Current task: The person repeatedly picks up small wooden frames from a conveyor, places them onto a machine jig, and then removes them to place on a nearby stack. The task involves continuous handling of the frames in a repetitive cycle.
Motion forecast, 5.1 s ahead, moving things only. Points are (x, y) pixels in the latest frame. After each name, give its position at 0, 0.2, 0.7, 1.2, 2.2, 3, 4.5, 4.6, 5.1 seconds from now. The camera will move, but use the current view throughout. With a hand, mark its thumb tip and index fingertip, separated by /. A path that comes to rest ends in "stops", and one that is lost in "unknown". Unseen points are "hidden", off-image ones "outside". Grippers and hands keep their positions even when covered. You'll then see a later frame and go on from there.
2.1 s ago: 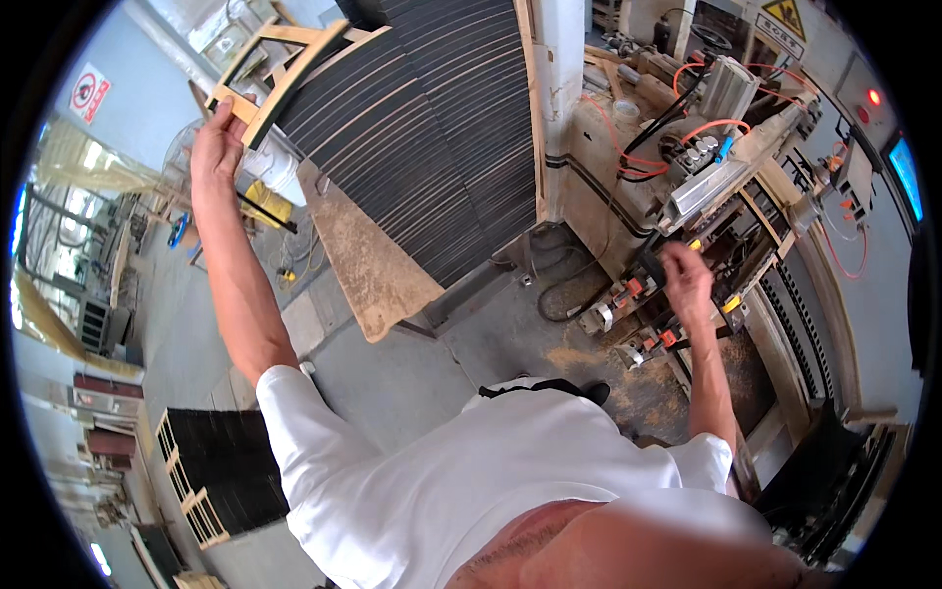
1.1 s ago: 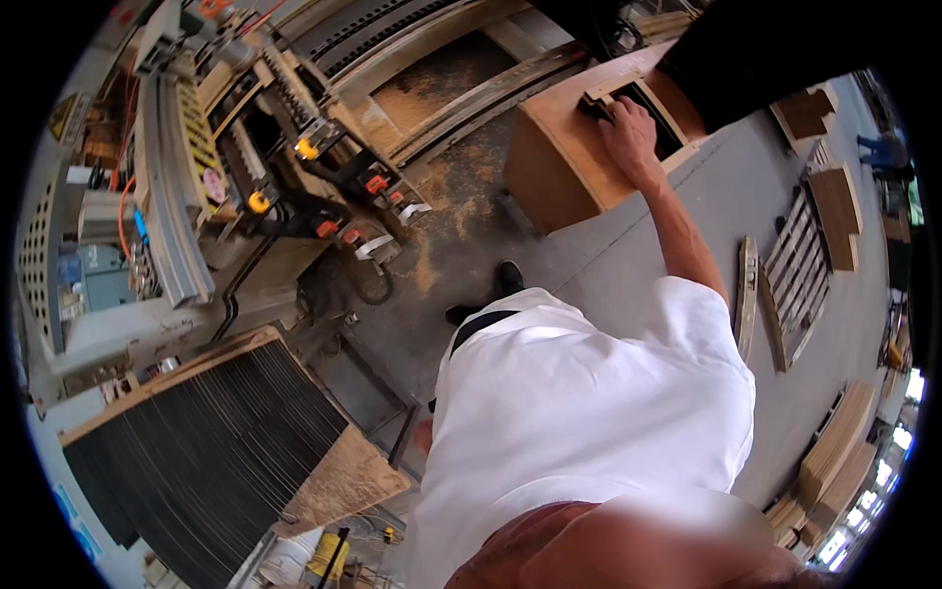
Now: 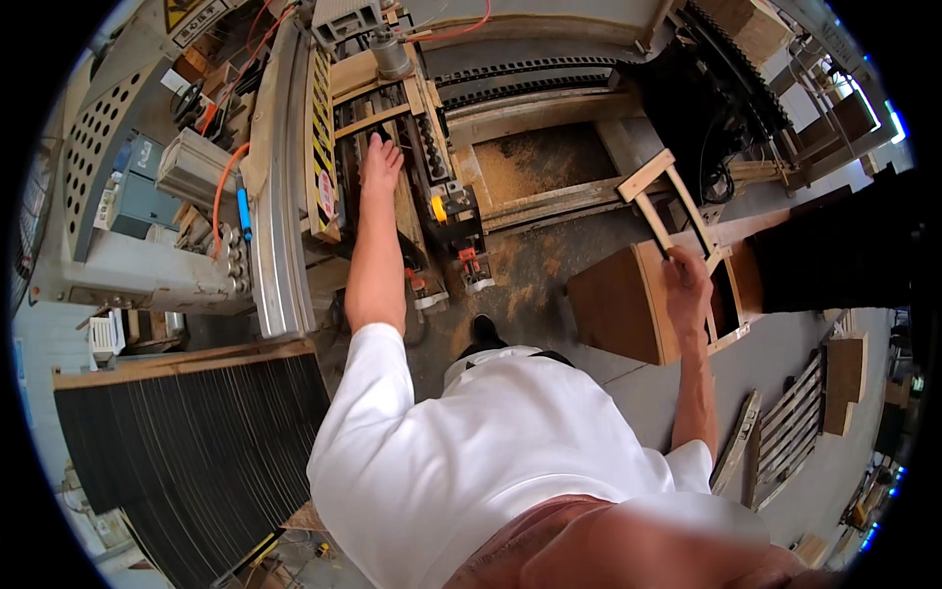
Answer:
small wooden frame: (371, 106) (370, 111) (413, 211) (402, 312) (375, 364) outside hidden hidden hidden
small wooden frame: (670, 215) (611, 187) (409, 124) (368, 118) (361, 109) (370, 106) stops
left hand: (375, 136)/(378, 143) (368, 116)/(374, 123) (412, 233)/(412, 222) (419, 343)/(411, 334) (400, 390)/(387, 384) outside (157, 573)/(156, 567) (157, 574)/(158, 577) (331, 347)/(321, 334)
right hand: (670, 265)/(673, 253) (625, 246)/(625, 231) (439, 151)/(431, 144) (392, 136)/(378, 133) (386, 122)/(376, 120) (350, 233)/(342, 227) (623, 265)/(620, 254) (663, 255)/(662, 243) (701, 308)/(706, 297)

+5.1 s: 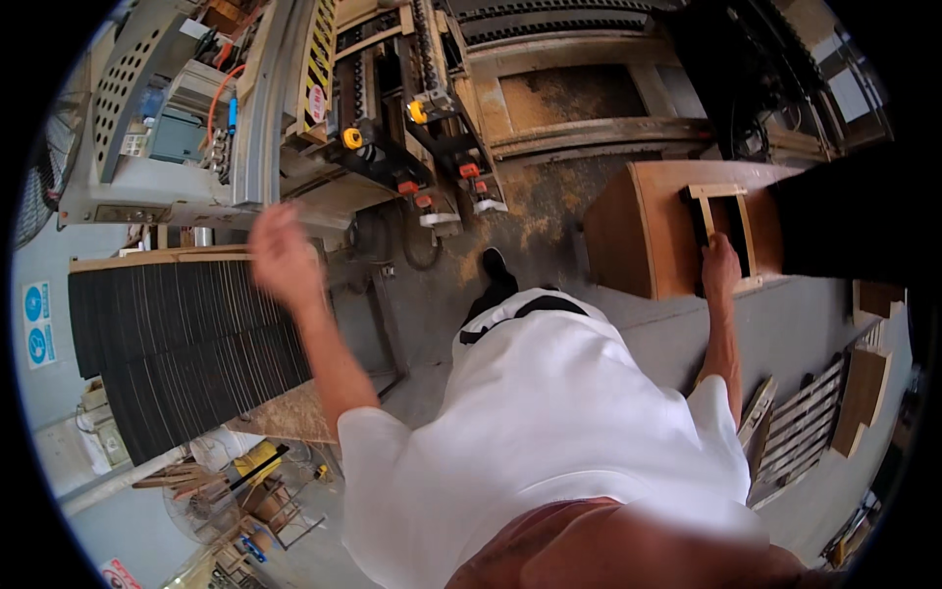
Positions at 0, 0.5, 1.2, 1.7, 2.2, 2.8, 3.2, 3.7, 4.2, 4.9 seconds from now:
small wooden frame: (371, 29) (376, 31) (376, 162) (377, 239) (381, 244) (277, 310) (147, 475) (117, 411) (110, 418) hidden
small wooden frame: (721, 236) (672, 142) (376, 53) (369, 38) (370, 40) (373, 36) (355, 31) (372, 28) stops
small wooden frame: hidden (713, 219) hidden hidden hidden hidden hidden hidden hidden (724, 239)
left hand: (284, 217)/(279, 206) (369, 44)/(376, 54) (386, 197)/(387, 187) (388, 267)/(389, 264) (391, 266)/(390, 264) (314, 351)/(301, 350) (164, 516)/(162, 505) (115, 450)/(125, 444) (131, 453)/(128, 455) (338, 270)/(337, 261)
right hand: (709, 248)/(715, 237) (671, 189)/(676, 171) (396, 70)/(382, 67) (385, 52)/(372, 50) (380, 46)/(368, 49) (383, 43)/(383, 41) (331, 63)/(328, 57) (400, 205)/(395, 198) (446, 214)/(441, 206) (690, 218)/(700, 205)

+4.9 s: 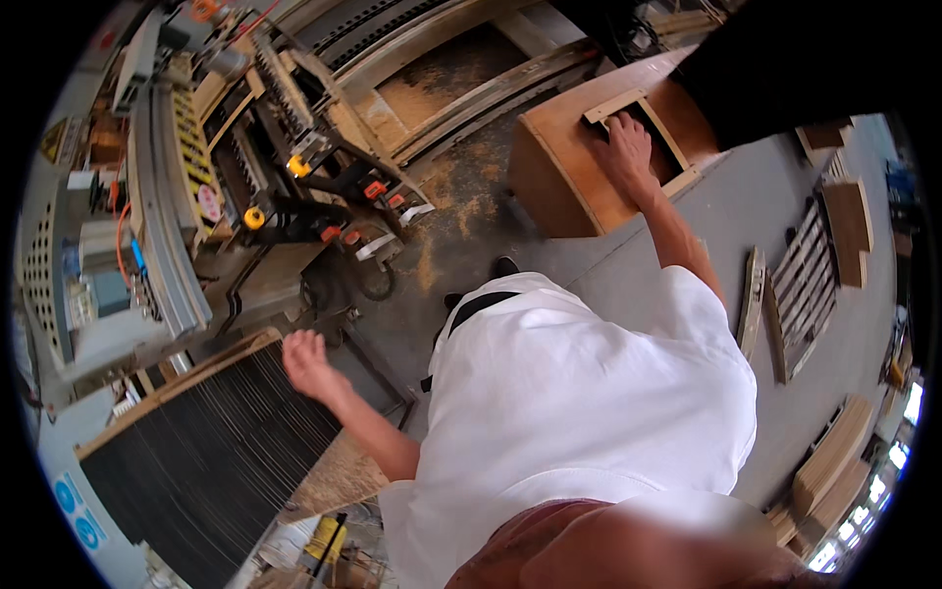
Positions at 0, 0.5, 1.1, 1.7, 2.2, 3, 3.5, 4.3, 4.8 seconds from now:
small wooden frame: (228, 103) (228, 103) (238, 125) (295, 265) (318, 310) (263, 388) outside (176, 576) (172, 573)
small wooden frame: (642, 144) (634, 126) (338, 59) (233, 127) (223, 117) stops
left hand: (293, 348)/(289, 339) (255, 187)/(258, 184) (241, 132)/(247, 129) (319, 288)/(316, 281) (337, 326)/(337, 323) (306, 413)/(294, 414) outside outside outside
right hand: (600, 140)/(604, 122) (631, 152)/(628, 134) (377, 91)/(355, 81) (258, 134)/(243, 139) (247, 116)/(235, 124) (245, 112)/(237, 120) (206, 201)/(196, 198) (361, 244)/(354, 237) (423, 234)/(416, 226)

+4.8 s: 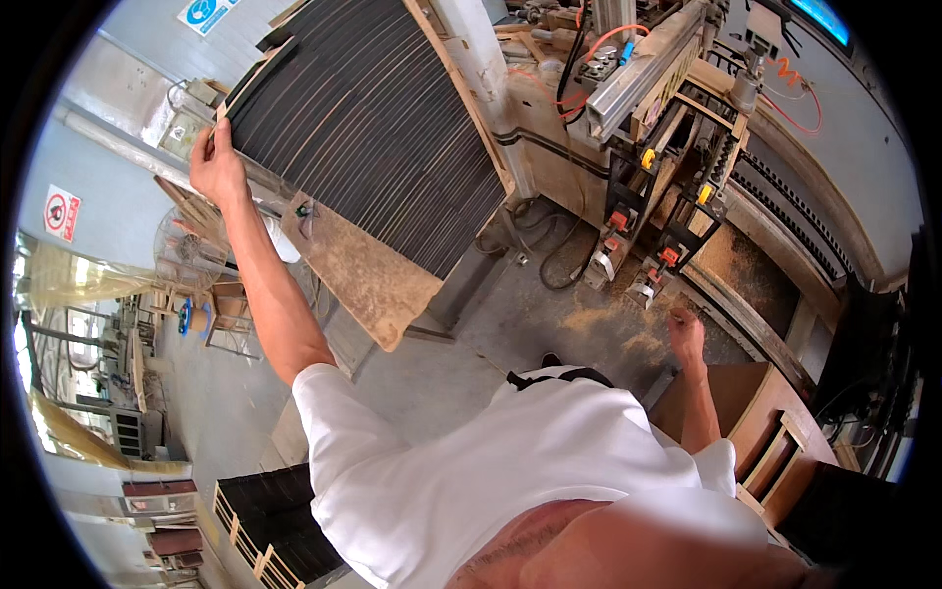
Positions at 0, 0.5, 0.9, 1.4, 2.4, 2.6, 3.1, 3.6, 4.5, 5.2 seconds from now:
small wooden frame: (709, 103) (709, 103) (709, 103) (709, 103) (709, 103) (709, 103) (709, 103) (708, 109) (610, 226) (580, 219)
small wooden frame: (771, 462) (771, 462) (771, 462) (771, 462) (771, 462) (771, 462) (778, 459) (813, 301) (703, 108) (703, 106)
left hand: (224, 122)/(212, 129) (224, 119)/(212, 125) (216, 135)/(206, 137) (229, 115)/(217, 119) (246, 113)/(234, 118) (238, 150)/(223, 161) (657, 197)/(655, 196) (703, 115)/(701, 123) (587, 261)/(587, 262) (560, 261)/(558, 259)
right hand: (672, 319)/(674, 310) (693, 348)/(696, 341) (689, 358)/(691, 355) (664, 347)/(664, 344) (665, 369)/(666, 372) (756, 409)/(766, 404) (761, 461)/(768, 459) (794, 336)/(802, 322) (706, 126)/(700, 116) (708, 120)/(701, 113)

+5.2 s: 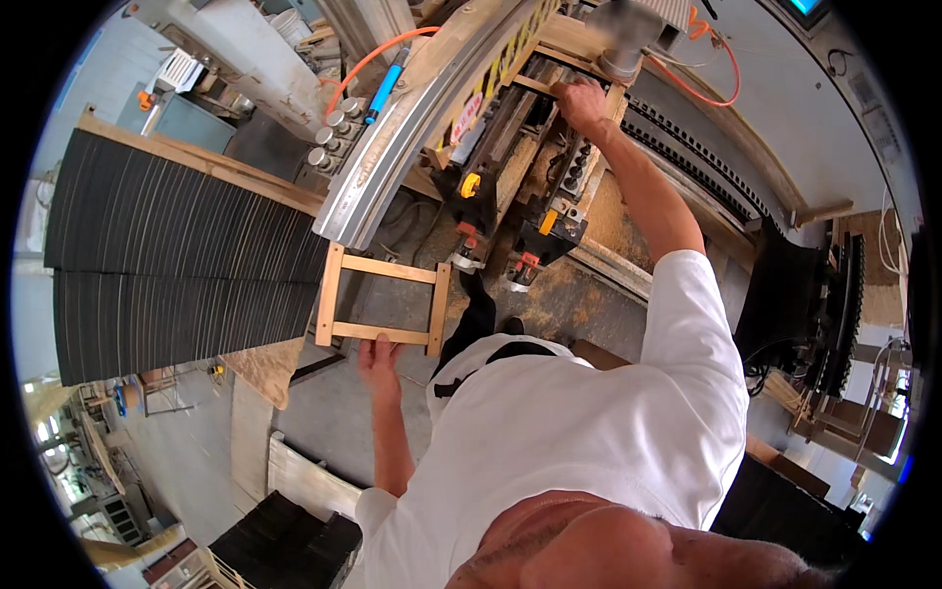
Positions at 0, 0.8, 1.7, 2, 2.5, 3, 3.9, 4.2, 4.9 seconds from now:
small wooden frame: (384, 300) (51, 386) hidden hidden hidden hidden hidden hidden hidden
small wooden frame: (559, 77) (548, 78) (570, 88) (570, 88) (570, 88) (570, 88) (486, 241) (434, 287) (410, 298)
small wooden frame: (665, 465) (665, 465) (665, 465) (666, 466) (691, 445) (715, 382) (550, 109) (559, 89) (557, 78)
left hand: (381, 337)/(382, 329) (63, 434)/(61, 418) (81, 409)/(70, 395) (394, 348)/(399, 343) (493, 251)/(496, 246) (550, 100)/(547, 108) (461, 262)/(468, 256) (416, 314)/(420, 305) (399, 320)/(397, 314)
right hand: (563, 99)/(554, 91) (523, 105)/(523, 92) (585, 331)/(592, 318) (656, 436)/(670, 435) (666, 456)/(677, 450) (703, 400)/(719, 391) (554, 142)/(544, 128) (560, 118)/(549, 106) (565, 103)/(556, 97)

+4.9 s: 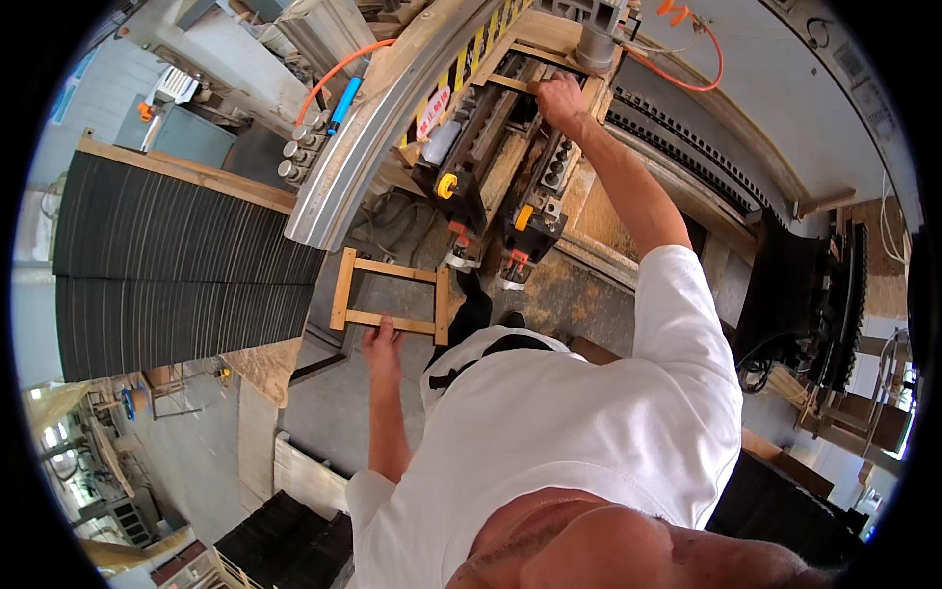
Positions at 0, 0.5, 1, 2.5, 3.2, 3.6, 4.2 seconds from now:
small wooden frame: (391, 296) (238, 363) (50, 348) hidden hidden hidden hidden
left hand: (386, 318)/(385, 313) (248, 401)/(240, 383) (52, 392)/(53, 383) (306, 318)/(327, 307) (670, 389)/(654, 391) (760, 427)/(746, 427) (742, 444)/(739, 447)
right hand: (545, 98)/(537, 93) (554, 94)/(552, 92) (445, 169)/(443, 157) (533, 390)/(539, 380) (665, 519)/(664, 508) (708, 522)/(713, 506) (696, 525)/(703, 511)

